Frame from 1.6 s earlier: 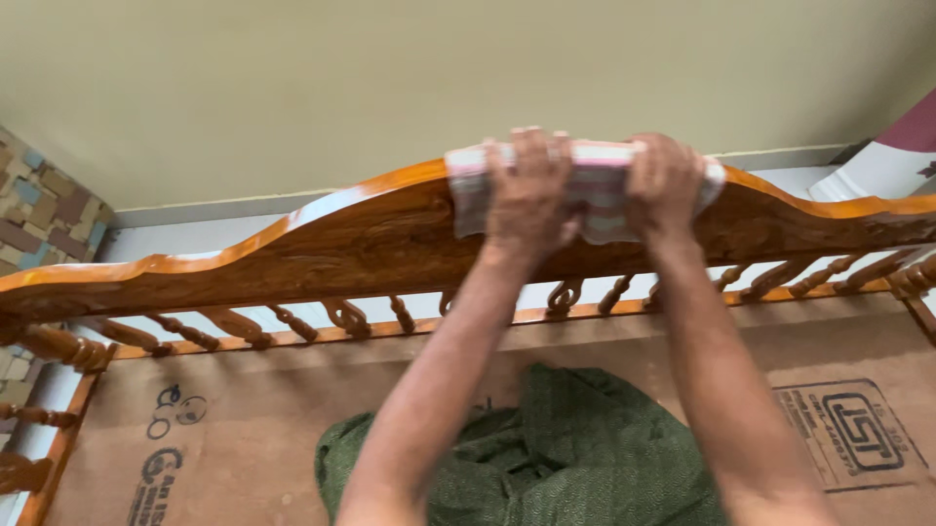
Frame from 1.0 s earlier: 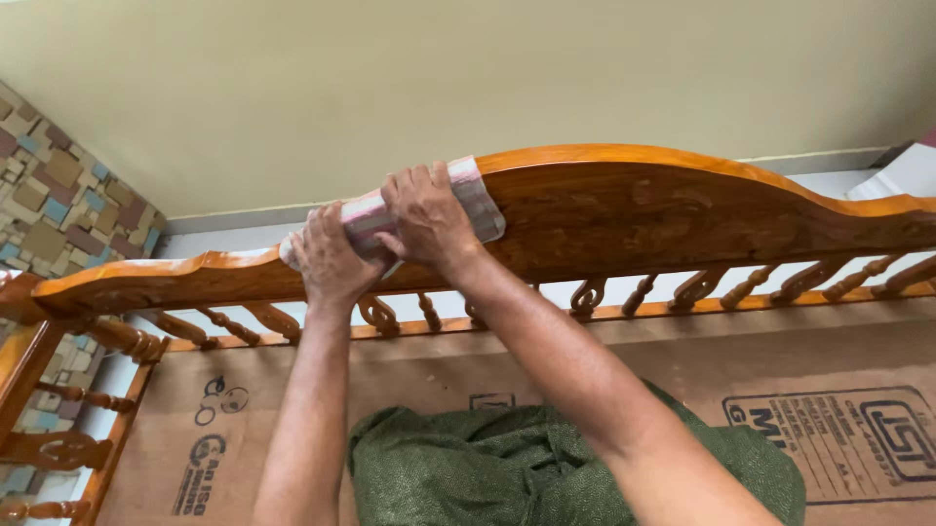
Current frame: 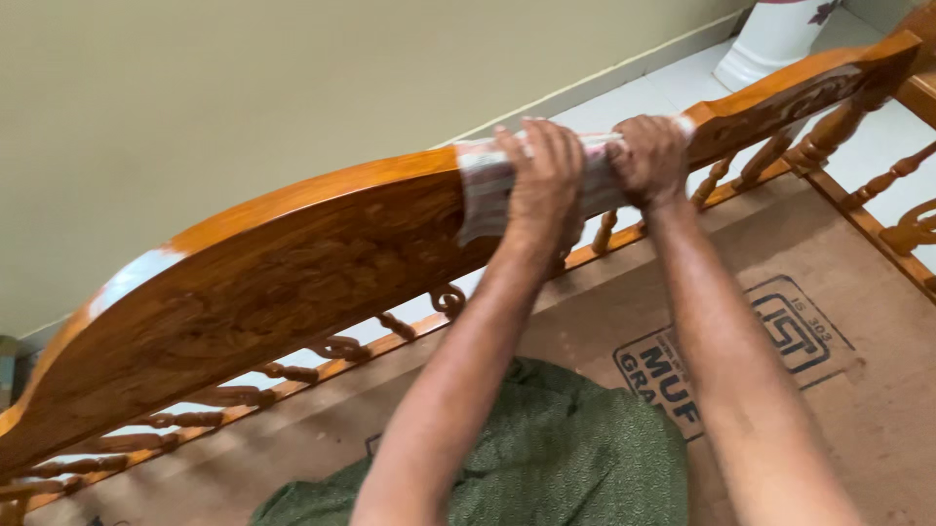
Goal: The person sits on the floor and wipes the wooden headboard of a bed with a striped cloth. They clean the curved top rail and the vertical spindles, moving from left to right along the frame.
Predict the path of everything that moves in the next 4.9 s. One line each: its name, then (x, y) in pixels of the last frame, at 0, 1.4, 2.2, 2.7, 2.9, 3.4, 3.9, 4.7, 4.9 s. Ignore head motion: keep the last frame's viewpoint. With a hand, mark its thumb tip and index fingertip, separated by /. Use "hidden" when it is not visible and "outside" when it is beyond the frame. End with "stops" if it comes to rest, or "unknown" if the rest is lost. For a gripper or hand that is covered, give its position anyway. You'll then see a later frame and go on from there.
pink and white striped cloth: (591, 171) (443, 257) (168, 266) (196, 273) (291, 219) (556, 171) (371, 205) (364, 337) (363, 312)
left hand: (567, 174)/(551, 121) (427, 301)/(408, 263) (206, 301)/(100, 279) (241, 311)/(111, 264) (321, 259)/(210, 215) (519, 170)/(492, 139) (374, 222)/(280, 182) (361, 343)/(329, 336) (357, 333)/(315, 324)
right hand: (606, 139)/(619, 135) (449, 266)/(501, 224) (162, 294)/(168, 219) (157, 285)/(217, 230) (285, 209)/(348, 175) (590, 125)/(591, 133) (389, 166)/(423, 139) (381, 347)/(382, 313) (384, 329)/(397, 280)

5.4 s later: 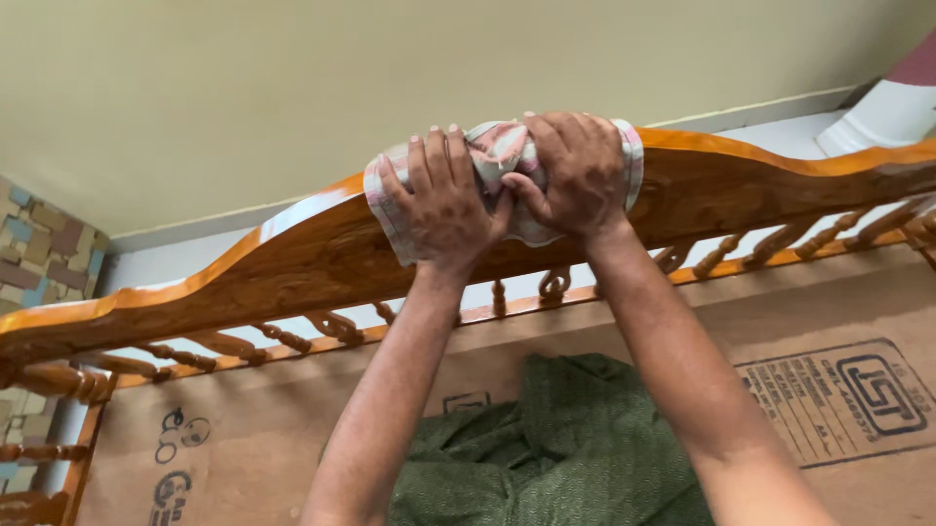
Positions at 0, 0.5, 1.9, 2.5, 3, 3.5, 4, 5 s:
pink and white striped cloth: (500, 165) (639, 158) (567, 125) (744, 176) (758, 213) (567, 177) (662, 203) (642, 279)
left hand: (512, 181)/(450, 130) (626, 160)/(608, 114) (562, 148)/(513, 79) (697, 178)/(695, 123) (726, 232)/(726, 182) (565, 202)/(505, 131) (651, 223)/(605, 191) (639, 280)/(629, 263)
right hand: (501, 173)/(535, 112) (646, 148)/(660, 122) (568, 127)/(617, 100) (746, 173)/(779, 153) (764, 193)/(806, 199) (586, 197)/(612, 139) (667, 243)/(716, 202) (653, 288)/(652, 259)

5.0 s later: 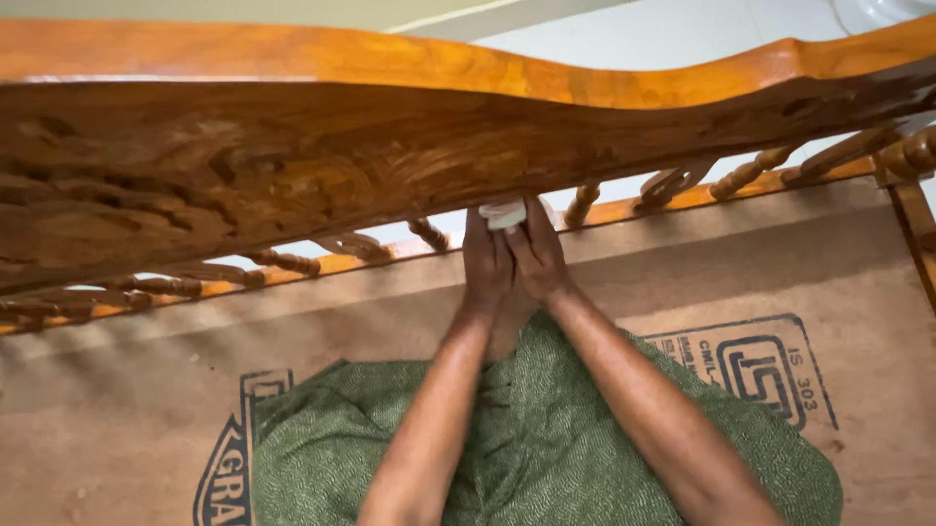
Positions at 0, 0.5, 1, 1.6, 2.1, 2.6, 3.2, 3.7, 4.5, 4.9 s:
pink and white striped cloth: (503, 215) (520, 227) (521, 227) (521, 232) (523, 237) (518, 230) (518, 251) (514, 230) (512, 244) (554, 231)
left hand: (501, 215)/(494, 192) (503, 233)/(512, 215) (506, 233)/(507, 209) (506, 233)/(505, 198) (517, 247)/(486, 220) (509, 247)/(487, 216) (518, 264)/(492, 225) (508, 245)/(497, 234) (499, 241)/(480, 222) (517, 231)/(502, 218)
right hand: (511, 228)/(518, 189) (540, 217)/(534, 190) (539, 213)/(534, 197) (522, 239)/(532, 199) (526, 246)/(554, 214) (523, 250)/(541, 221) (516, 274)/(542, 229) (530, 256)/(534, 252) (516, 246)/(515, 232) (599, 221)/(603, 217)

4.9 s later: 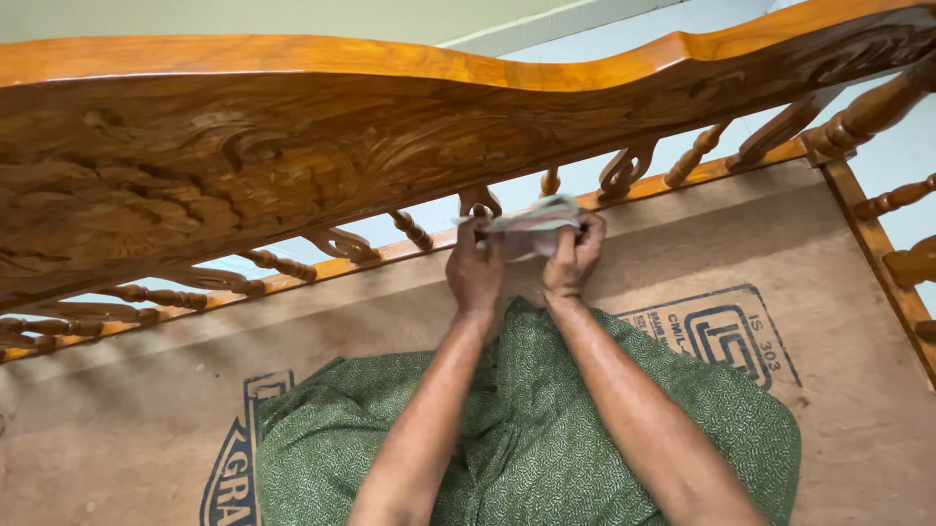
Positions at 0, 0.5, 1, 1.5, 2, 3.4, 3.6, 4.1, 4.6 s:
pink and white striped cloth: (529, 229) (550, 191) (553, 220) (553, 199) (370, 43) (522, 62) (395, 38) (367, 37) (628, 64)
left hand: (494, 230)/(480, 220) (534, 200)/(516, 190) (545, 233)/(534, 216) (532, 214)/(530, 200) (367, 27)/outside (487, 45)/(480, 24) (344, 74)/outside (322, 73)/(287, 4) (589, 123)/(580, 68)
right hand: (570, 217)/(574, 214) (564, 187)/(576, 170) (547, 233)/(559, 211) (553, 197)/(584, 173) (401, 64)/outside (499, 109)/(538, 34) (374, 101)/outside (391, 75)/outside (607, 94)/(651, 47)

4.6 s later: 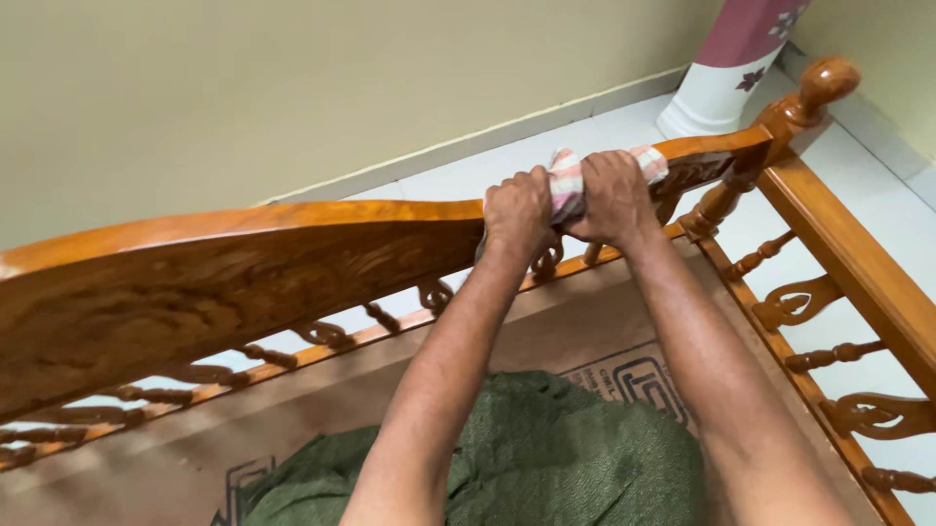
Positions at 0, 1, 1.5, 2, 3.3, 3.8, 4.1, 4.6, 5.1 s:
pink and white striped cloth: (567, 186) (682, 147) (502, 202) (536, 190) (498, 199) (551, 186) (628, 167) (707, 149) (564, 166)
left hand: (545, 228)/(532, 189) (626, 213)/(633, 155) (473, 210)/(468, 171) (517, 204)/(503, 184) (475, 198)/(465, 176) (533, 207)/(518, 180) (594, 172)/(582, 159) (688, 174)/(660, 147) (549, 183)/(546, 162)
right hand: (556, 208)/(582, 176) (689, 187)/(713, 131) (490, 284)/(524, 183) (541, 202)/(560, 168) (505, 231)/(493, 164) (548, 210)/(549, 147) (637, 171)/(660, 134) (726, 170)/(738, 129) (553, 211)/(576, 150)

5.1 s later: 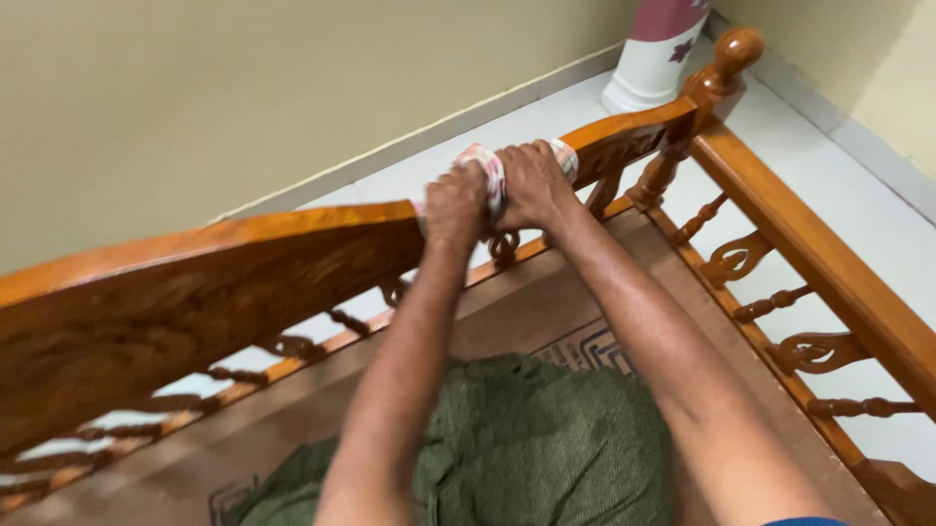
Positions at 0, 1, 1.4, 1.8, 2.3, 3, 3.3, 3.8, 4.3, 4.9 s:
pink and white striped cloth: (488, 178) (541, 178) (613, 148) (666, 135) (595, 153) (512, 193) (450, 183) (419, 203) (500, 194) (668, 153)
left hand: (478, 195)/(472, 174) (526, 178)/(520, 169) (596, 163)/(577, 141) (640, 138)/(632, 129) (576, 161)/(571, 141) (483, 219)/(480, 190) (432, 212)/(414, 173) (418, 234)/(390, 202) (487, 214)/(474, 189) (623, 144)/(614, 131)
right hand: (482, 224)/(497, 162) (529, 197)/(542, 158) (597, 184)/(621, 128) (664, 161)/(683, 113) (583, 185)/(601, 133) (510, 220)/(536, 178) (453, 224)/(466, 169) (437, 223)/(434, 185) (505, 211)/(512, 176) (646, 195)/(709, 112)

